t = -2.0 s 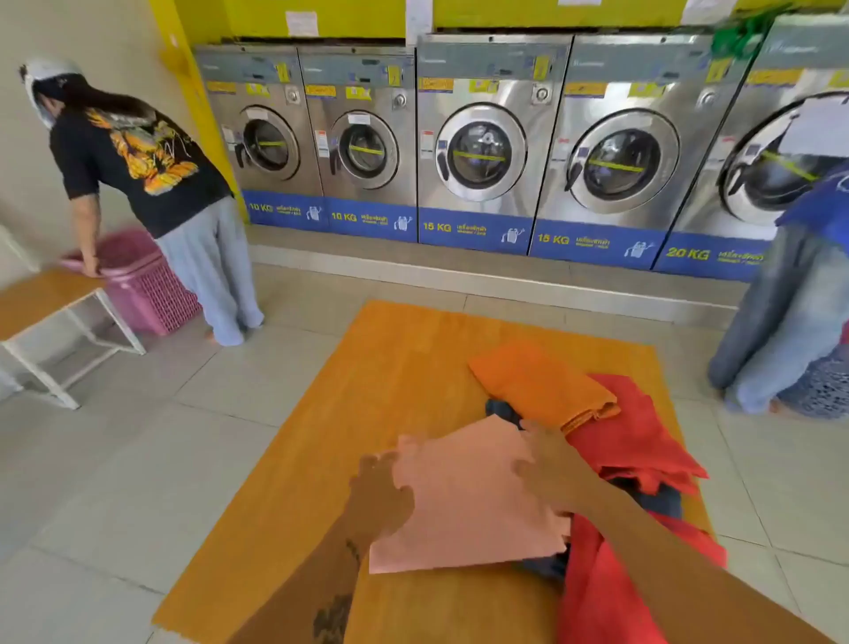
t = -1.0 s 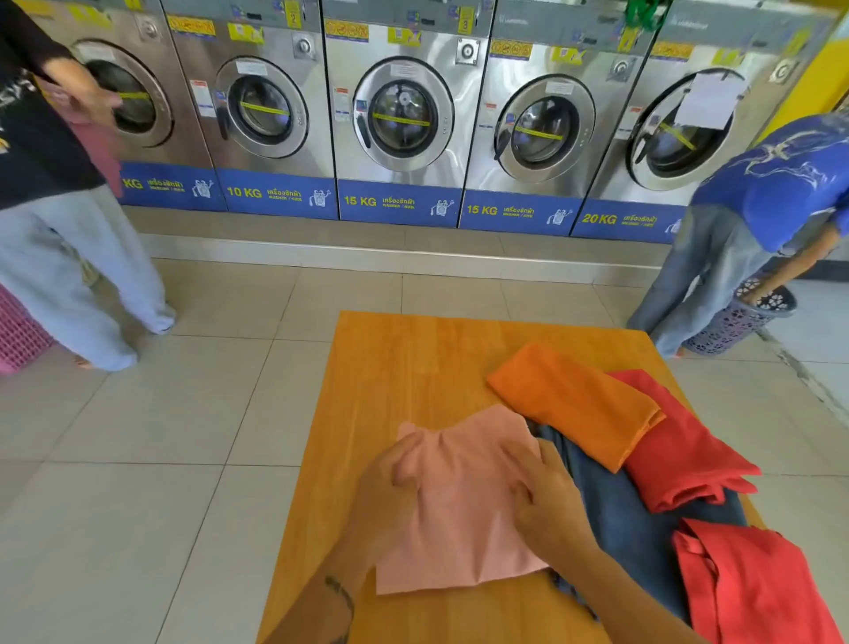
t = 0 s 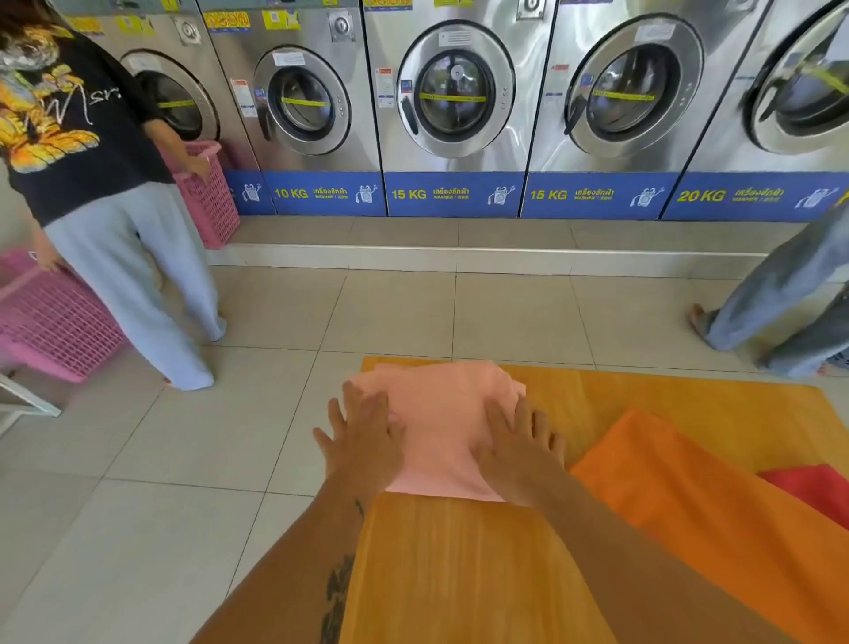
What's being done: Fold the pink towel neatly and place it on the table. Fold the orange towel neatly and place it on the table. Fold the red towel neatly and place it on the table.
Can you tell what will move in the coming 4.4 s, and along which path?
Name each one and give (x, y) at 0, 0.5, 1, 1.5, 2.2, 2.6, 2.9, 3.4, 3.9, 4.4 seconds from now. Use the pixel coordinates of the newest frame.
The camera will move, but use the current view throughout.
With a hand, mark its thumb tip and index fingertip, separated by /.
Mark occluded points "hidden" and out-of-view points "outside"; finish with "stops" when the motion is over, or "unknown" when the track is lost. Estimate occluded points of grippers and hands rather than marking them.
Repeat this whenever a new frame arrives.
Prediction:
orange folded towel: (723, 518) (713, 530) (707, 537) (711, 546) (588, 581) (430, 615) (431, 609) (431, 617) stops
left hand: (392, 418)/(380, 392) (555, 468)/(566, 435) (650, 473)/(653, 432) (673, 478)/(694, 437) (490, 521)/(521, 495) (339, 632)/(355, 550) (340, 623)/(365, 544) outside/(431, 579) outside outside
right hand: (480, 439)/(491, 398) (728, 563)/(708, 491) (802, 548)/(800, 490) (813, 561)/(789, 494) (718, 546)/(676, 502) (526, 589)/(498, 529) outside/(513, 597) outside outside outside

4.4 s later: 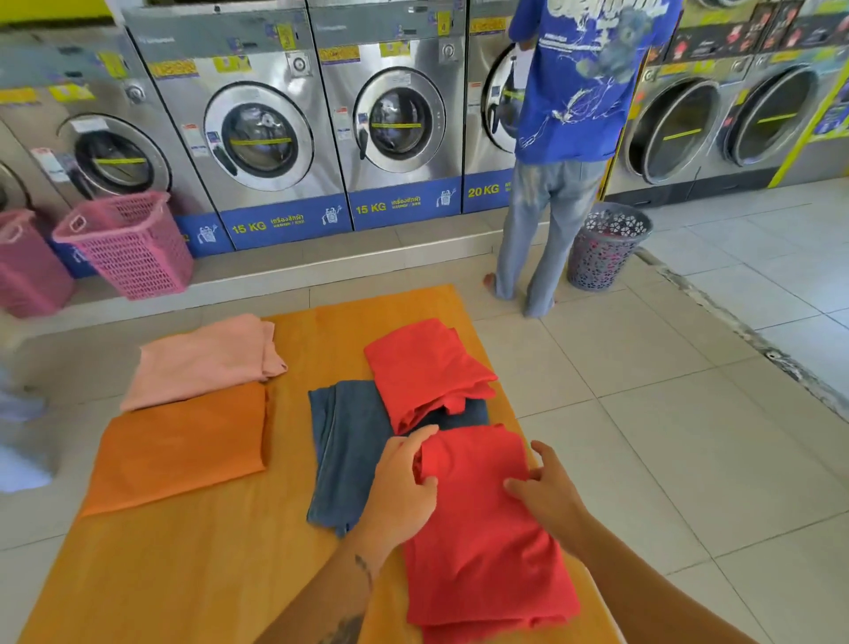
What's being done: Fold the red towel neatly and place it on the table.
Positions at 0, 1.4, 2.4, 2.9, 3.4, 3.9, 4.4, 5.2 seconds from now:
red folded towel: (483, 528) (432, 510) (227, 567) (251, 560) (155, 557) stops
red folded towel: (427, 372) (427, 372) (427, 372) (427, 372) (427, 372) (427, 372) (419, 362) (459, 437)
left hand: (430, 477)/(438, 425) (385, 461)/(379, 396) (59, 563)/(79, 527) (83, 579)/(98, 531) (144, 464)/(162, 428) (379, 409)/(389, 370) (390, 421)/(407, 380) (416, 409)/(414, 377)
right hand: (506, 487)/(528, 445) (481, 503)/(474, 450) (214, 510)/(179, 511) (212, 544)/(221, 500) (329, 465)/(334, 432) (432, 404)/(456, 376) (444, 376)/(448, 344) (499, 441)/(493, 394)

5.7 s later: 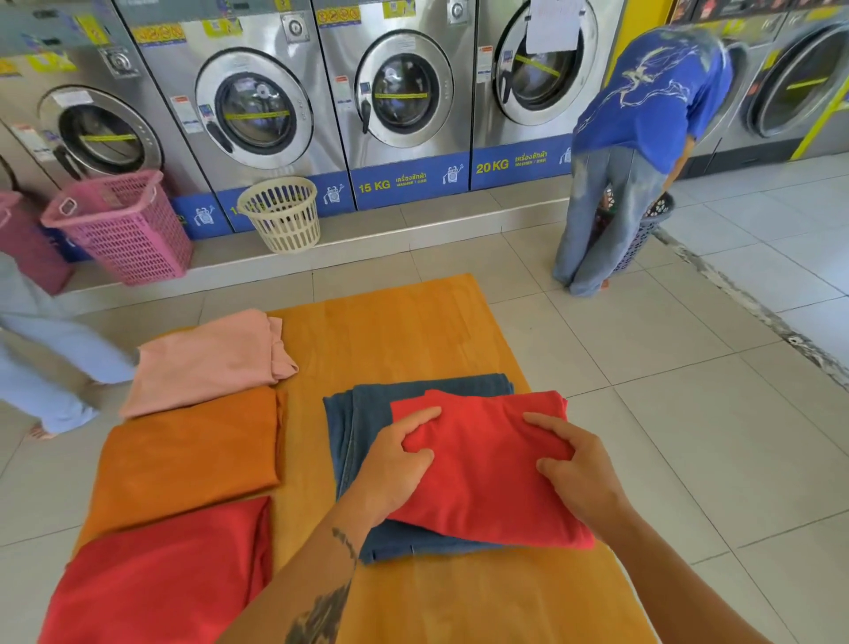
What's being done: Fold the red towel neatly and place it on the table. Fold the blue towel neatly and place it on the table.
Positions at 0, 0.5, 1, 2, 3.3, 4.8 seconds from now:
red folded towel: (487, 467) (244, 587) outside (145, 609) stops
blue folded denim cloth: (385, 465) (385, 465) (385, 465) (437, 466) (416, 340) (424, 336)
left hand: (427, 449)/(443, 407) (139, 578)/(148, 537) outside (351, 490)/(343, 448) (376, 359)/(365, 334) (108, 468)/(113, 440)
right hand: (545, 470)/(521, 418) (298, 559)/(268, 518) outside/(176, 606) (521, 475)/(521, 433) (461, 343)/(465, 314) (229, 421)/(250, 400)

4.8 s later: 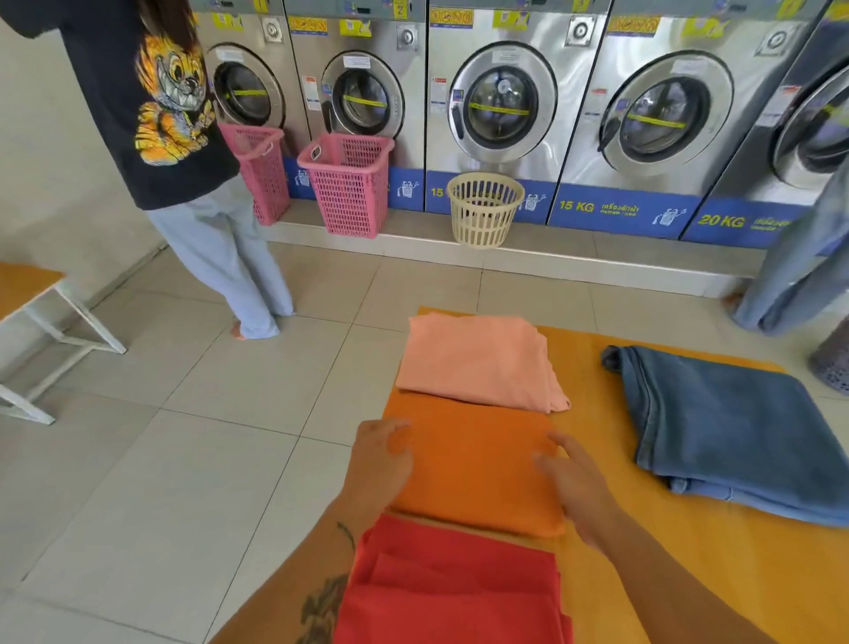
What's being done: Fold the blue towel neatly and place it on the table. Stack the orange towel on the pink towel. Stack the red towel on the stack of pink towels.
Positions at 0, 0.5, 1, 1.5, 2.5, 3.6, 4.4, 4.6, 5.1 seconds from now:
orange folded towel: (475, 462) (467, 446) (482, 357) (481, 347) stops
red folded towel: (451, 619) (451, 619) (451, 619) (451, 619) outside outside outside outside outside
left hand: (408, 445)/(411, 415) (418, 419)/(426, 386) (422, 363)/(430, 330) (391, 407)/(410, 385) outside/(344, 614) outside/(412, 607) outside/(367, 603) outside/(365, 604) (364, 610)/(380, 554)
right hand: (534, 450)/(543, 430) (518, 438)/(507, 399) (531, 372)/(537, 342) (530, 438)/(535, 397) outside/(542, 590) outside outside/(534, 614) outside/(506, 604) outside/(522, 581)

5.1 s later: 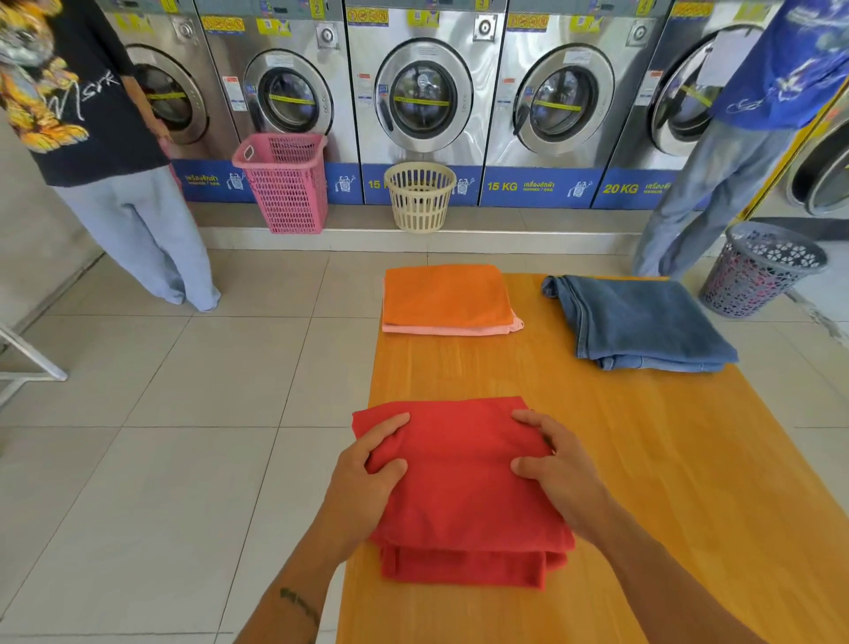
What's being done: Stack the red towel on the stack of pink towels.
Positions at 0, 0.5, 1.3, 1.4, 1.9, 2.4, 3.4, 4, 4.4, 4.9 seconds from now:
red folded towel: (464, 566) (464, 566) (464, 566) (464, 566) (476, 508) (486, 495) (464, 254) (456, 275) stops
red folded towel: (462, 475) (478, 295) (463, 270) (463, 288) stops
left hand: (404, 455)/(409, 412) (430, 304)/(432, 268) (400, 320)/(397, 293) (395, 361)/(394, 330) (428, 463)/(424, 419) (455, 483)/(436, 429) (426, 253)/(425, 224) (403, 259)/(392, 250) (410, 236)/(408, 250) (401, 245)/(400, 243)
right hand: (512, 466)/(510, 416) (509, 300)/(505, 268) (497, 296)/(505, 275) (515, 320)/(520, 297) (510, 486)/(546, 431) (521, 489)/(539, 437) (490, 255)/(493, 233) (501, 271)/(494, 259) (488, 252)/(495, 247) (507, 253)/(498, 246)

